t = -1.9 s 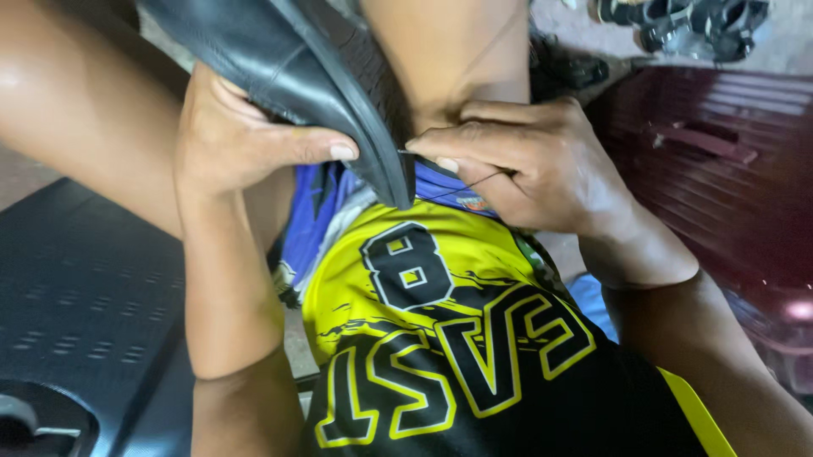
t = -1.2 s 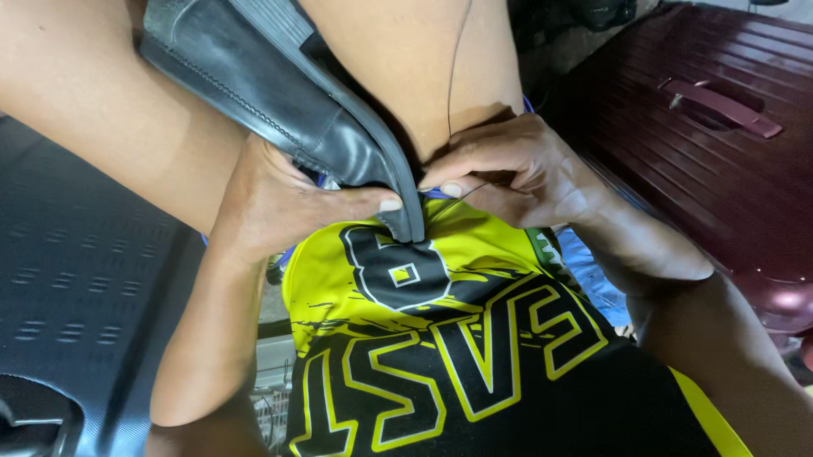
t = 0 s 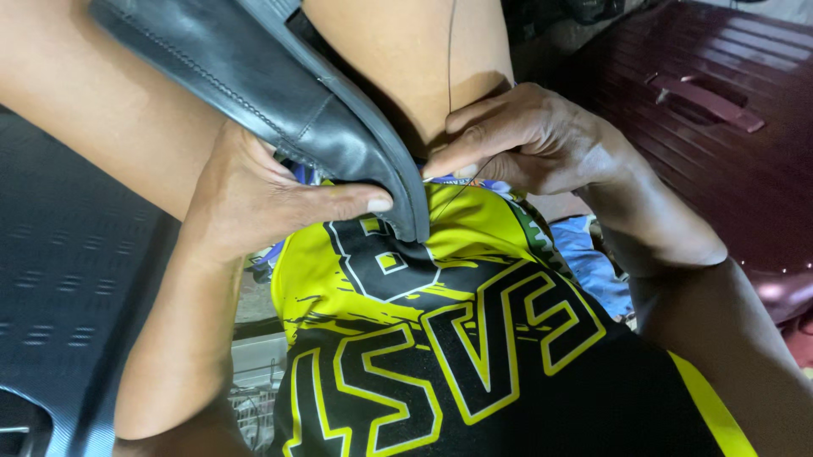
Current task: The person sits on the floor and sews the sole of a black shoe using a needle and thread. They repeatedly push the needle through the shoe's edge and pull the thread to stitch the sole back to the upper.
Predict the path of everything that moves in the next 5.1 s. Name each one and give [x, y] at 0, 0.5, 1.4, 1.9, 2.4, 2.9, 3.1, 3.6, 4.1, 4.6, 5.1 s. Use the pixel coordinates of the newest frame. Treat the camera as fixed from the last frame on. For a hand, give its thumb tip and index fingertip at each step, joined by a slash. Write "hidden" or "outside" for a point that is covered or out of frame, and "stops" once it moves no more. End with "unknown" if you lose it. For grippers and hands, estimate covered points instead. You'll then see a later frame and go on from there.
black leather shoe: [269, 95] [264, 95] [258, 95] [256, 85] [244, 89] [254, 84] [273, 91] [274, 89] [272, 92] [336, 85] [379, 75]
stitching awl needle: [434, 179] [428, 184] [437, 177] [434, 175] [421, 169] [425, 176] [457, 161] [447, 150] [452, 147] [496, 132] [520, 120]
black thread: [450, 89] [436, 84] [444, 85] [438, 70] [425, 73] [423, 74] [436, 73] [420, 71] [425, 68] [491, 42] [527, 18]
left hand: [386, 206]/[369, 143] [398, 211]/[360, 137] [379, 203]/[369, 157] [395, 207]/[372, 148] [396, 193]/[368, 151] [385, 200]/[369, 156] [361, 200]/[364, 159] [368, 179]/[359, 147] [304, 175]/[303, 138] [88, 113]/[34, 70] [212, 156]/[208, 166]
right hand: [459, 186]/[424, 169] [443, 183]/[428, 176] [478, 169]/[436, 161] [466, 173]/[432, 162] [441, 170]/[429, 158] [439, 159]/[441, 168] [474, 157]/[457, 154] [478, 139]/[452, 138] [469, 142]/[453, 135] [498, 131]/[487, 127] [516, 125]/[510, 117]

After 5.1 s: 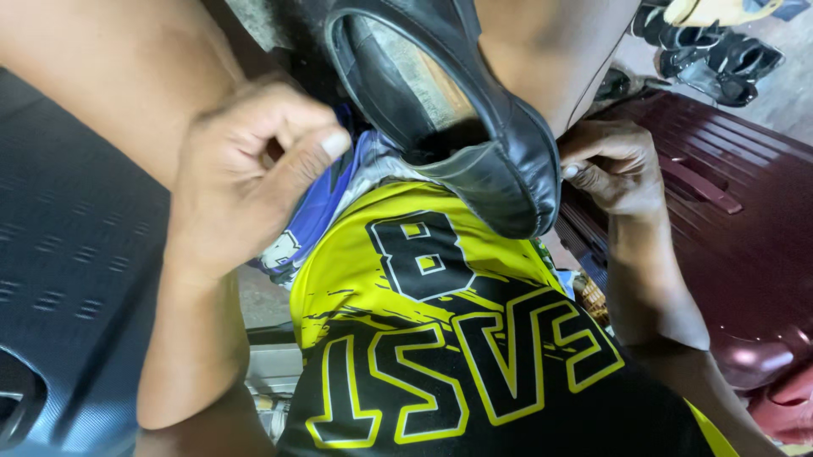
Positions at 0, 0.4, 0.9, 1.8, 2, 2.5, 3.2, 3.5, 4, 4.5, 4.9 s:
black leather shoe: [451, 112] [429, 94] [400, 102] [382, 118] [377, 123] [384, 127] [404, 102] [404, 99] [396, 104] [405, 95] [422, 99]
stitching awl needle: [565, 170] [556, 180] [541, 175] [515, 190] [512, 194] [524, 197] [515, 193] [516, 187] [517, 185] [511, 185] [557, 169]
black thread: [587, 91] [553, 89] [540, 94] [529, 114] [526, 117] [523, 113] [518, 106] [518, 101] [522, 102] [515, 111] [572, 97]
left hand: [338, 148]/[327, 156] [409, 114]/[419, 117] [427, 139]/[440, 131] [418, 164]/[424, 156] [407, 164]/[412, 159] [406, 170]/[420, 156] [481, 206]/[475, 173] [479, 203]/[474, 176] [486, 213]/[472, 181] [485, 195]/[476, 161] [246, 107]/[240, 121]
right hand: [562, 173]/[556, 166] [558, 179]/[546, 163] [574, 176]/[554, 161] [543, 206]/[532, 186] [539, 204]/[529, 188] [546, 206]/[534, 190] [532, 199]/[521, 176] [539, 203]/[513, 183] [550, 199]/[530, 180] [532, 187]/[523, 185] [555, 171]/[543, 163]

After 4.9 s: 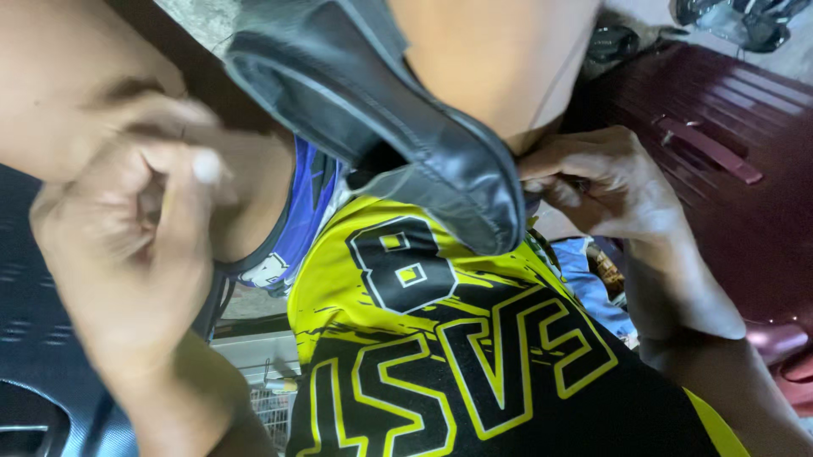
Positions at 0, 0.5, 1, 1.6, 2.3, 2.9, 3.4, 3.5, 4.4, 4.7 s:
black leather shoe: [387, 121] [412, 128] [419, 131] [394, 161] [389, 155] [389, 148] [384, 146] [381, 146] [326, 97] [337, 84]
stitching awl needle: [530, 183] [541, 187] [543, 185] [522, 179] [511, 194] [506, 193] [518, 196] [532, 196] [515, 154] hidden
black thread: [540, 108] [549, 104] [557, 101] [517, 98] [509, 89] [512, 82] [518, 84] [515, 82] [496, 39] [523, 65]
left hand: [202, 171]/[200, 183] [355, 202]/[328, 112] [302, 198]/[303, 199] [349, 168]/[354, 159] [407, 178]/[425, 151] [411, 185]/[421, 155] [410, 184]/[429, 155] [401, 187]/[423, 158] [339, 157]/[352, 134] [259, 135]/[260, 97]
right hand: [528, 183]/[514, 179] [539, 196]/[526, 183] [538, 190]/[528, 181] [536, 183]/[515, 174] [544, 206]/[524, 184] [552, 226]/[523, 188] [548, 221]/[541, 184] [546, 215]/[542, 180] [534, 159]/[598, 146] [596, 146]/[673, 138]

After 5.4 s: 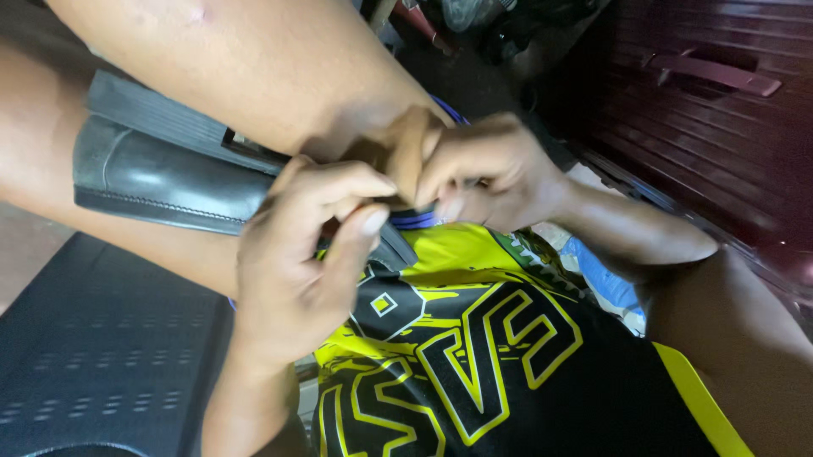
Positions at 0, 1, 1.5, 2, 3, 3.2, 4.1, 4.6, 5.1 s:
black leather shoe: [229, 178] [223, 184] [218, 180] [211, 175] [255, 174] [248, 177] [258, 183] [244, 196] [257, 205]
stitching awl needle: hidden [437, 189] hidden hidden [428, 210] [430, 211] [421, 211] [407, 226] [406, 213]
black thread: [426, 165] [381, 188] [374, 132] [358, 163] [409, 128] [418, 129] [410, 125] [127, 254] hidden
left hand: [369, 217]/[363, 187] [408, 268]/[361, 142] [407, 268]/[330, 127] [403, 263]/[329, 120] [286, 221]/[290, 197] [197, 246]/[196, 242] [276, 226]/[271, 210] [270, 241]/[237, 250] [272, 247]/[279, 226]
right hand: [427, 218]/[419, 193] [396, 230]/[407, 194] unknown

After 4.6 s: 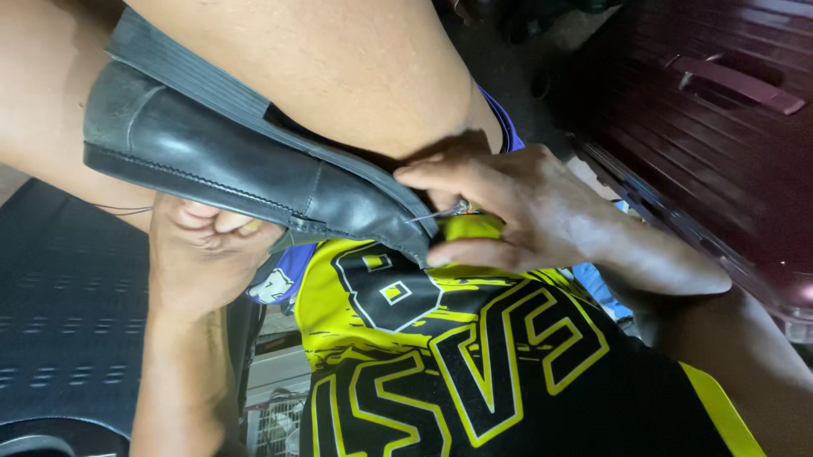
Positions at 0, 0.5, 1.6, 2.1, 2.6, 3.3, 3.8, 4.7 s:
black leather shoe: [260, 155] [265, 165] [273, 147] [253, 192] [259, 196] [293, 197] [288, 201] [283, 195]
stitching awl needle: [451, 211] [476, 200] [451, 179] [593, 104] [390, 312] [402, 284] [420, 281] hidden
black thread: [127, 211] hidden [118, 206] [472, 139] [460, 140] [455, 144] [472, 139] hidden
left hand: [289, 210]/[255, 217] [289, 216]/[296, 193] [378, 235]/[357, 200] [266, 310]/[225, 202] [307, 310]/[276, 215] [349, 289]/[330, 233] [402, 308]/[373, 254] [351, 262]/[361, 229]
right hand: [444, 255]/[433, 179] [465, 155]/[469, 177] [456, 137]/[439, 197] [570, 127]/[524, 123] [428, 300]/[393, 298] [454, 276]/[410, 278] [452, 271]/[424, 269] [446, 223]/[398, 224]

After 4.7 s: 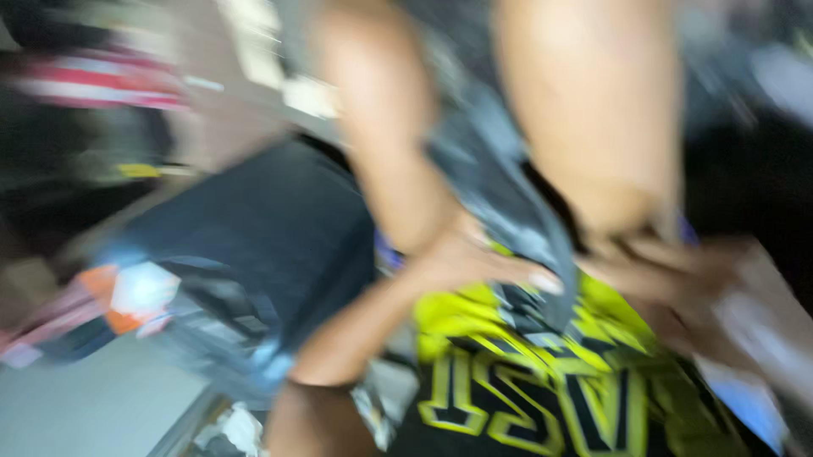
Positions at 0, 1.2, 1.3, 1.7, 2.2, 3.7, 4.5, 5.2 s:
black leather shoe: [502, 203] [513, 184] [514, 180] [512, 174] [519, 177] [537, 174] [579, 168] [547, 159]
stitching awl needle: hidden [600, 248] [600, 244] [597, 246] [607, 258] [665, 229] [706, 220] [656, 209]
black thread: hidden [668, 198] [668, 195] [672, 198] [682, 193] hidden hidden [516, 206]
left hand: [527, 269]/[542, 251] [576, 270]/[563, 232] [578, 267]/[565, 228] [574, 262]/[565, 228] [573, 266]/[569, 230] [468, 167]/[471, 179] [486, 206]/[483, 203] [534, 180]/[546, 172]
right hand: [607, 280]/[572, 261] [630, 273]/[614, 245] [627, 267]/[613, 238] [613, 254]/[622, 245] [638, 267]/[621, 255] [674, 228]/[665, 221] [701, 223]/[693, 214] [665, 207]/[661, 198]

